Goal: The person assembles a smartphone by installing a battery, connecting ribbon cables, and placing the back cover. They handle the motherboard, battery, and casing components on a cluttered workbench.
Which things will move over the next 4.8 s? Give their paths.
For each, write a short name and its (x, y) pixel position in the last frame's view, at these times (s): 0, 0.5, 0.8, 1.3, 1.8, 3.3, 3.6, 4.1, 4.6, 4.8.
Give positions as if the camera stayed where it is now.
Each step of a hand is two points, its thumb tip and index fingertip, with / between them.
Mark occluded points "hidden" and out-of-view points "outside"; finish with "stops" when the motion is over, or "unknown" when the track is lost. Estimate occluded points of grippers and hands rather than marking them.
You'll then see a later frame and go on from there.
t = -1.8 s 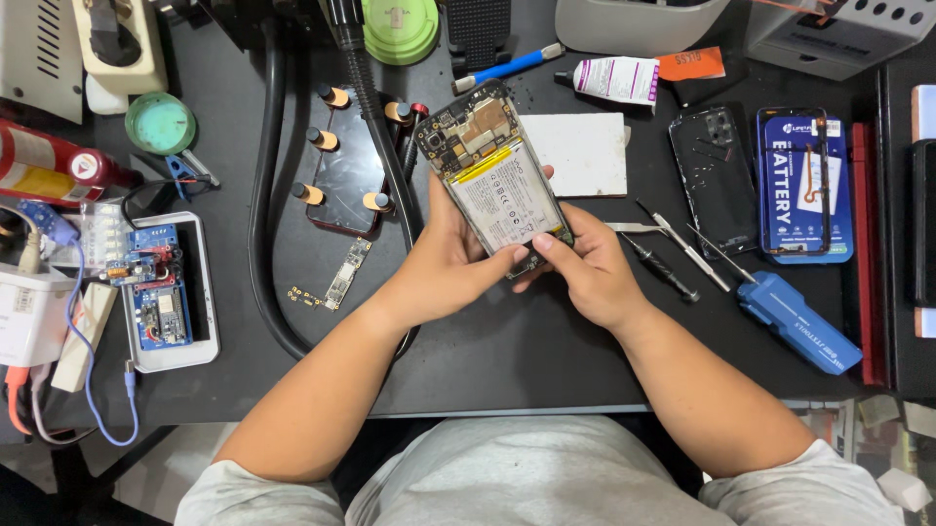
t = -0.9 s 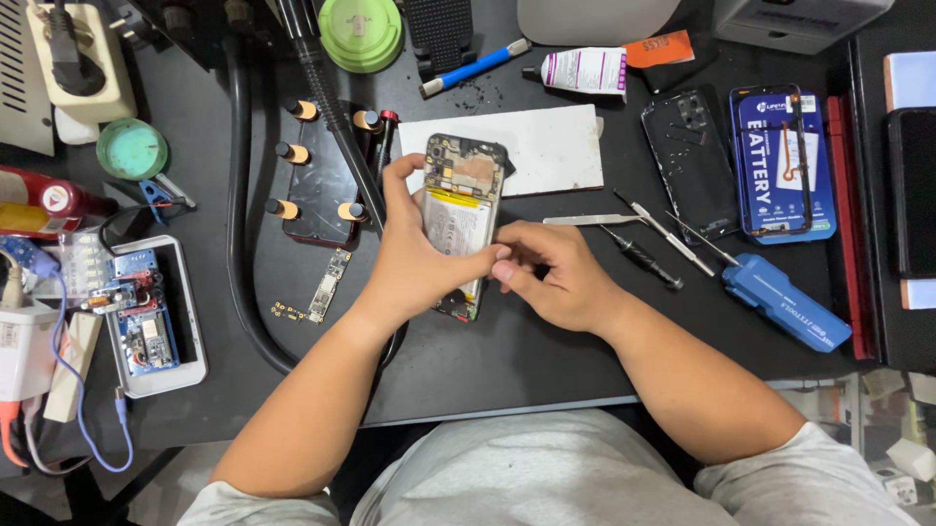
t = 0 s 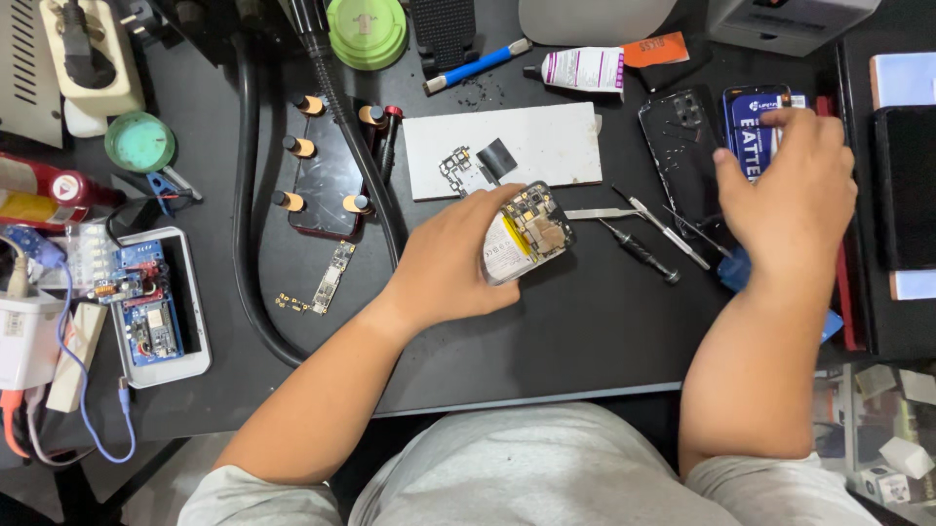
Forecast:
opened smartphone with exposed battery: (512, 241) (510, 263) (507, 264) (506, 263) (498, 273) stops
motherboard cover plate with black flap: (474, 168) (474, 168) (466, 176) (518, 223) (524, 236) (533, 261) stops
left hand: (511, 280)/(519, 187) (505, 299)/(527, 218) (503, 302)/(521, 226) (518, 286)/(511, 217) (512, 251)/(514, 206) (525, 305)/(518, 240) (518, 302)/(518, 249) (519, 293)/(523, 250) stops
right hand: (722, 156)/(768, 125) (571, 187)/(572, 143) (485, 201)/(453, 152) (563, 227)/(564, 216) (538, 266)/(543, 244) (559, 298)/(551, 262) (560, 299)/(548, 264) (557, 294)/(548, 259) (555, 280)/(552, 263) (555, 284)/(554, 265)

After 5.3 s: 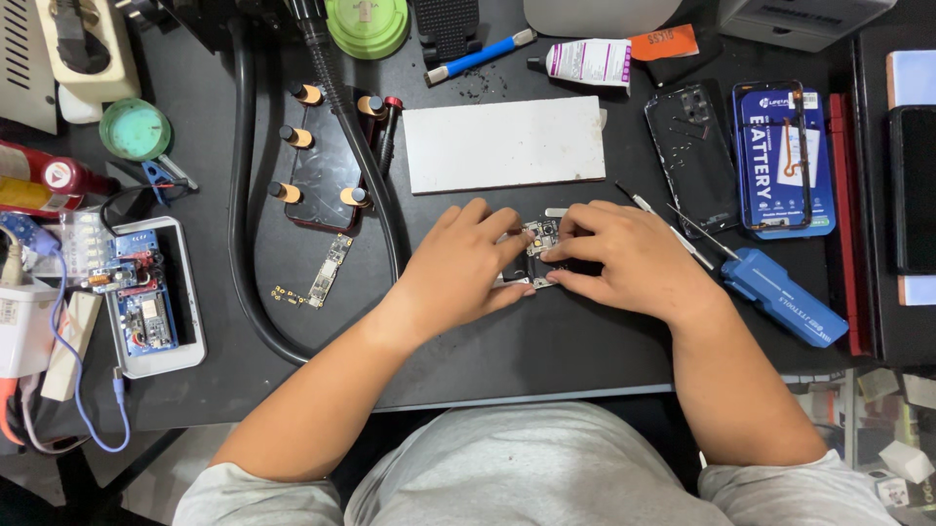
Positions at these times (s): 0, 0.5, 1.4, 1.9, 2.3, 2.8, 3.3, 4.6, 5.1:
left hand: (527, 294)/(525, 241) (522, 291)/(521, 241) (521, 292)/(517, 236) (523, 309)/(539, 262) (525, 314)/(531, 270) (524, 306)/(536, 262) (529, 317)/(535, 267) (527, 292)/(539, 266) (527, 293)/(538, 267)
right hand: (555, 281)/(555, 260) (557, 282)/(554, 260) (552, 283)/(553, 257) (550, 281)/(553, 253) (550, 279)/(544, 231) (553, 274)/(551, 221) (555, 281)/(548, 228) (671, 174)/(705, 134) (727, 143)/(756, 136)

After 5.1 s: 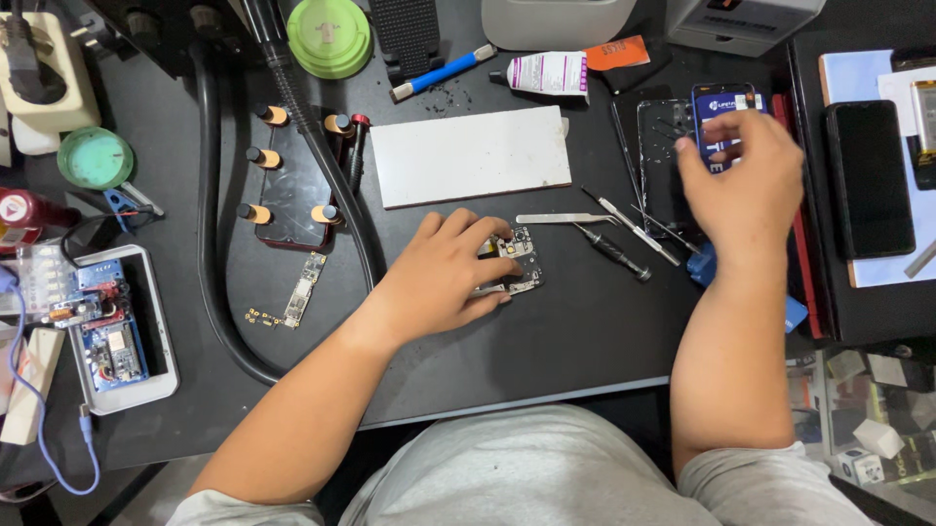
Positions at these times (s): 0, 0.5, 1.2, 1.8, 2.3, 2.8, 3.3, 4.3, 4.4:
opened smartphone with exposed battery: (490, 282) (490, 282) (490, 282) (491, 278) (487, 274) (468, 272) stops
blue phone midframe with orange ribbon: (727, 124) (730, 154) (728, 152) (734, 106) (771, 84) (613, 152) (501, 180) (509, 208) (507, 242)
left hand: (502, 301)/(512, 275) (500, 300)/(509, 274) (498, 301)/(510, 267) (499, 297)/(512, 260) (497, 293)/(506, 255) (506, 291)/(500, 218) (456, 210)/(456, 195) (486, 280)/(481, 201) (490, 293)/(490, 224)
right hand: (685, 145)/(710, 138) (701, 167)/(766, 123) (694, 185)/(761, 126) (703, 153)/(774, 114) (738, 145)/(791, 112) (601, 201)/(646, 158) (504, 232)/(532, 213) (545, 250)/(567, 193) (593, 216)/(609, 179)

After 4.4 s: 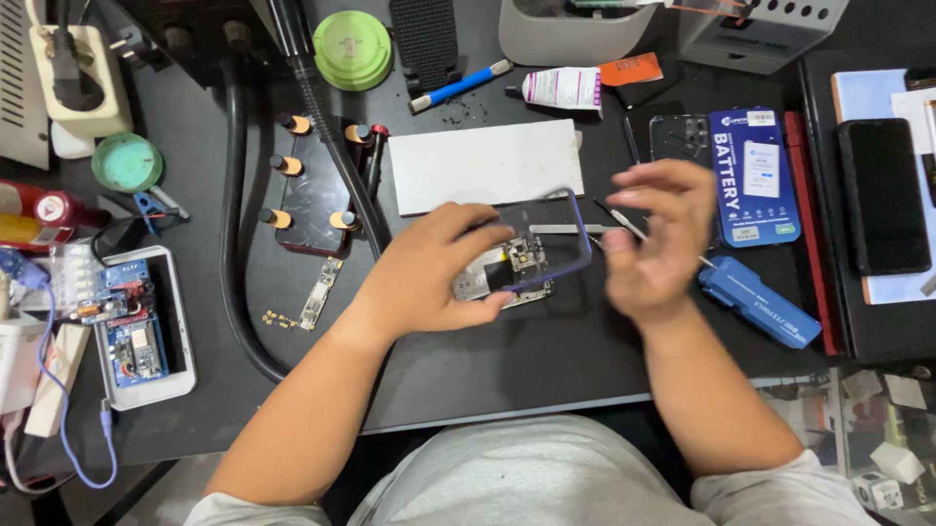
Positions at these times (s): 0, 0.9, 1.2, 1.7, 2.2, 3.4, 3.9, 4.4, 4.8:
motherboard cover plate with black flap: (525, 269) (514, 274) (519, 269) (556, 218) (555, 225) (555, 225) (555, 225) (562, 217) (528, 256)
blue phone midframe with orange ribbon: (519, 251) (509, 266) (511, 262) (505, 266) (505, 271) (508, 271) (502, 266) (498, 254) (499, 250)
left hand: (501, 301)/(503, 234) (490, 313)/(492, 247) (493, 308)/(496, 240) (492, 313)/(498, 253) (496, 314)/(496, 257) (499, 319)/(499, 262) (495, 308)/(487, 245) (491, 296)/(479, 235) (492, 295)/(478, 231)
right hand: (605, 227)/(621, 192) (517, 315)/(507, 259) (502, 297)/(506, 262) (550, 245)/(555, 213) (554, 266)/(557, 240) (541, 296)/(524, 258) (576, 266)/(577, 210) (580, 254)/(579, 211) (556, 295)/(530, 264)

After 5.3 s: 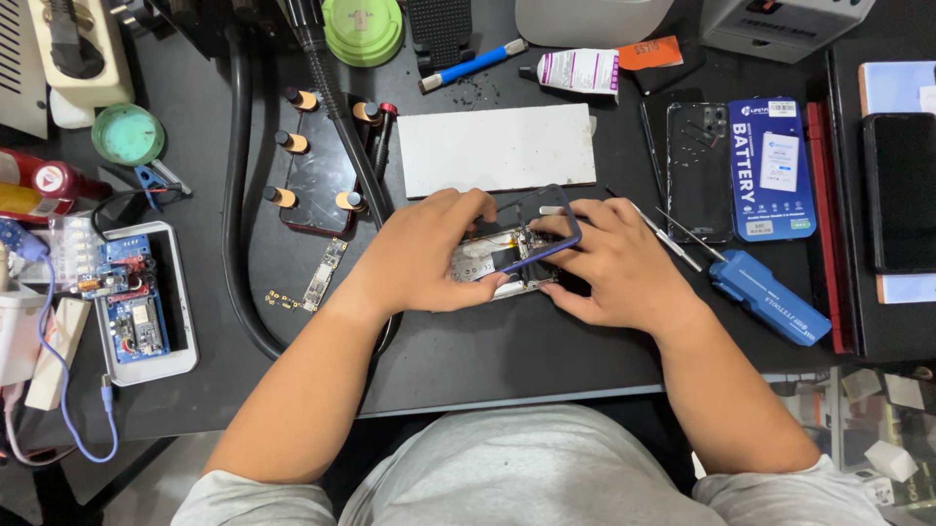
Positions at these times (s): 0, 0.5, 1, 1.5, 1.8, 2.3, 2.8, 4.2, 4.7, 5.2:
opened smartphone with exposed battery: (484, 264) (484, 264) (498, 268) (487, 208) (494, 216) (506, 220) (509, 221) (507, 220) (466, 173) (477, 176)
motherboard cover plate with black flap: (535, 253) (534, 255) (534, 255) (499, 160) (511, 160) (517, 167) (523, 172) (526, 171) (456, 115) (475, 125)
blue phone midframe with orange ribbon: (507, 238) (507, 245) (505, 263) (483, 207) (494, 212) (504, 218) (508, 220) (507, 218) (467, 173) (478, 175)
left hand: (500, 285)/(488, 219) (500, 289)/(498, 209) (495, 303)/(511, 218) (514, 246)/(470, 162) (474, 191)/(485, 174) (469, 199)/(496, 182) (476, 204)/(501, 184) (469, 197)/(497, 182) (422, 170)/(446, 145) (435, 177)/(459, 150)
right hand: (547, 289)/(544, 256) (566, 294)/(571, 260) (603, 252)/(608, 221) (540, 195)/(550, 143) (537, 190)/(544, 139) (548, 194)/(557, 141) (559, 180)/(549, 148) (565, 176)/(551, 190) (498, 250)/(491, 258) (528, 211)/(511, 208)

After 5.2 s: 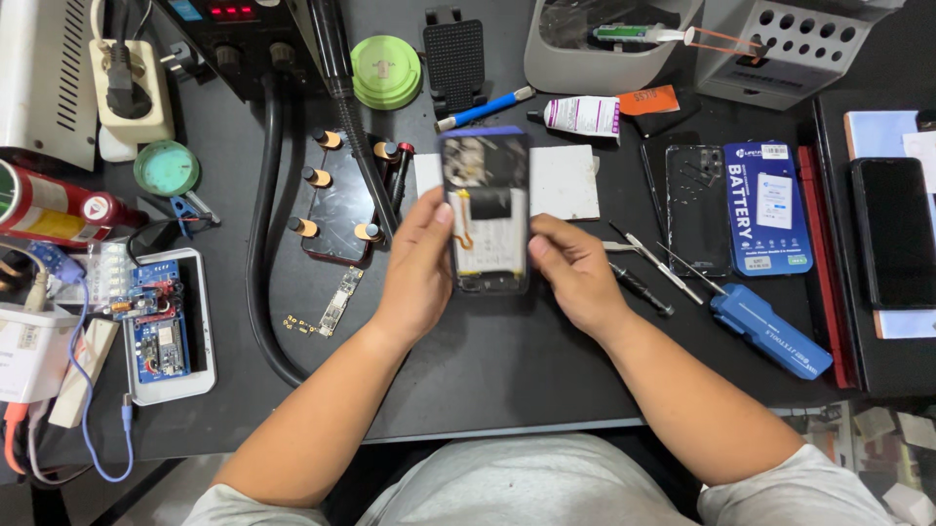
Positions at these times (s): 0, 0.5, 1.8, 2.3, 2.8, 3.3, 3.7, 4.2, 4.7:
opened smartphone with exposed battery: (487, 212) (532, 192) (590, 215) (496, 248) (486, 269) (497, 281) (476, 265) (434, 237) (442, 231)
motherboard cover plate with black flap: (484, 164) (549, 142) hidden (507, 218) (489, 235) (504, 245) (470, 225) (407, 196) (405, 180)
blue phone midframe with orange ribbon: (487, 209) (532, 189) (593, 218) (496, 245) (486, 266) (497, 278) (476, 262) (432, 234) (440, 229)
left hand: (447, 211)/(470, 186) (481, 226)/(501, 209) (494, 258)/(514, 228) (461, 229)/(481, 208) (448, 214)/(487, 215) (459, 222)/(495, 227) (418, 207)/(458, 208) (353, 196)/(398, 187) (362, 197)/(389, 155)
right hand: (534, 243)/(517, 240) (566, 217)/(545, 209) (606, 208)/(596, 183) (533, 256)/(520, 240) (524, 266)/(516, 245) (539, 241)/(525, 239) (515, 262)/(508, 255) (497, 274)/(486, 285) (523, 266)/(507, 294)

